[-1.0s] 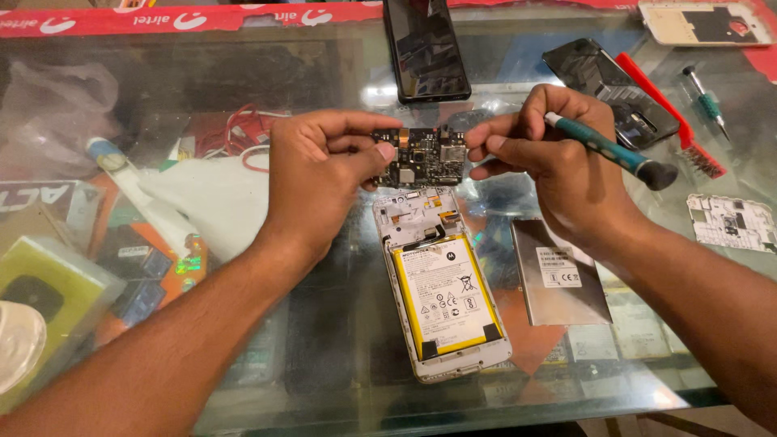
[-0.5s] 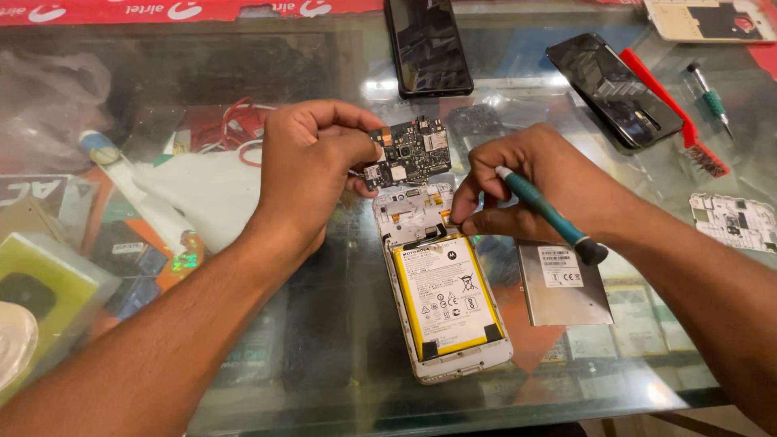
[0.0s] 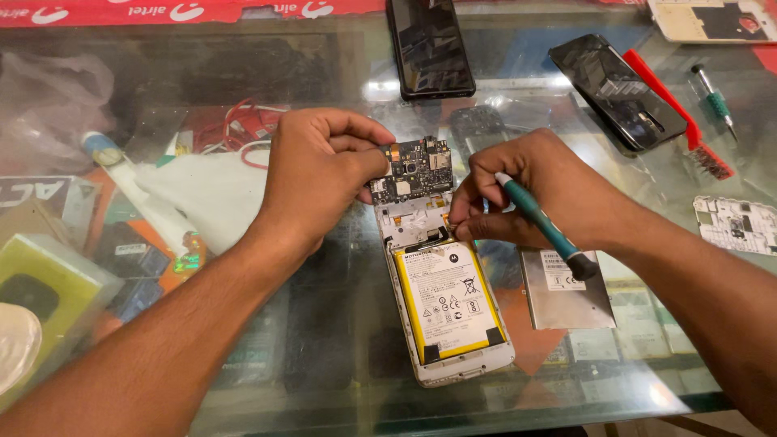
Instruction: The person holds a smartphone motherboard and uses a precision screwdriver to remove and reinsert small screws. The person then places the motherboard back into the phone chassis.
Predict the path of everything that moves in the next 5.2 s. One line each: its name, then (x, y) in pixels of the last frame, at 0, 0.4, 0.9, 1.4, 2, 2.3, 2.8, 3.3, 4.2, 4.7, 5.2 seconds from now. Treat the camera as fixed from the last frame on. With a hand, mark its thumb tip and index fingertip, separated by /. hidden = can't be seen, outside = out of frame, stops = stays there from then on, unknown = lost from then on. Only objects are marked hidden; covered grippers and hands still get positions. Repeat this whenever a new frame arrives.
black smartphone motherboard: (412, 170) (415, 172) (410, 163) (430, 187) (424, 208) (422, 212) (422, 213) (421, 212) (419, 214) (421, 210) (418, 221)
teal precision screwdriver with black cap: (544, 225) (555, 224) (556, 217) (558, 169) (537, 188) (531, 198) (526, 210) (526, 210) (507, 227) (496, 220) (496, 192)
left hand: (384, 159)/(390, 146) (387, 163)/(393, 148) (378, 151)/(387, 136) (400, 176)/(405, 163) (386, 189)/(391, 180) (384, 195)/(385, 186) (388, 208)/(388, 184) (385, 209)/(384, 188) (401, 322)/(372, 219) (407, 309)/(371, 213) (405, 322)/(374, 198)
right hand: (463, 228)/(508, 208) (467, 221)/(511, 213) (472, 222)/(513, 206) (475, 174)/(516, 165) (465, 191)/(504, 183) (463, 191)/(502, 186) (458, 213)/(499, 196) (459, 210)/(496, 200) (455, 216)/(496, 210) (451, 229)/(493, 204) (449, 222)/(485, 186)

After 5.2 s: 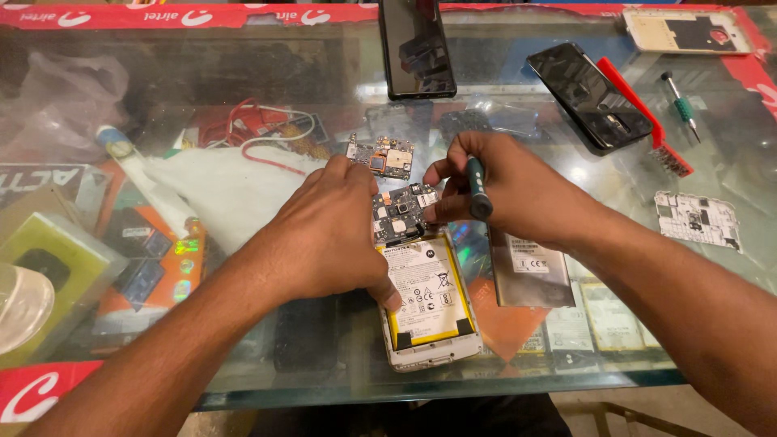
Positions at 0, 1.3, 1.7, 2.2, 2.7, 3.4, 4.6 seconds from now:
black smartphone motherboard: (404, 214) (412, 170) (419, 178) (420, 191) (420, 193) (415, 190) (407, 177)
teal precision screwdriver with black cap: (477, 187) (573, 197) (585, 201) (582, 227) (582, 224) (585, 217) (584, 182)
white phone chassis with yellow-edged battery: (421, 278) (418, 235) (421, 244) (422, 257) (424, 259) (420, 258) (414, 248)
left hand: (390, 307)/(365, 192) (403, 181)/(411, 141) (401, 202)/(411, 174) (385, 180)/(401, 195) (389, 178)/(394, 200) (397, 191)/(399, 189) (390, 179)/(396, 174)
right hand: (434, 215)/(467, 182) (463, 178)/(515, 158) (470, 187)/(522, 165) (466, 193)/(519, 181) (465, 195)/(515, 182) (466, 204)/(513, 182) (465, 153)/(507, 168)

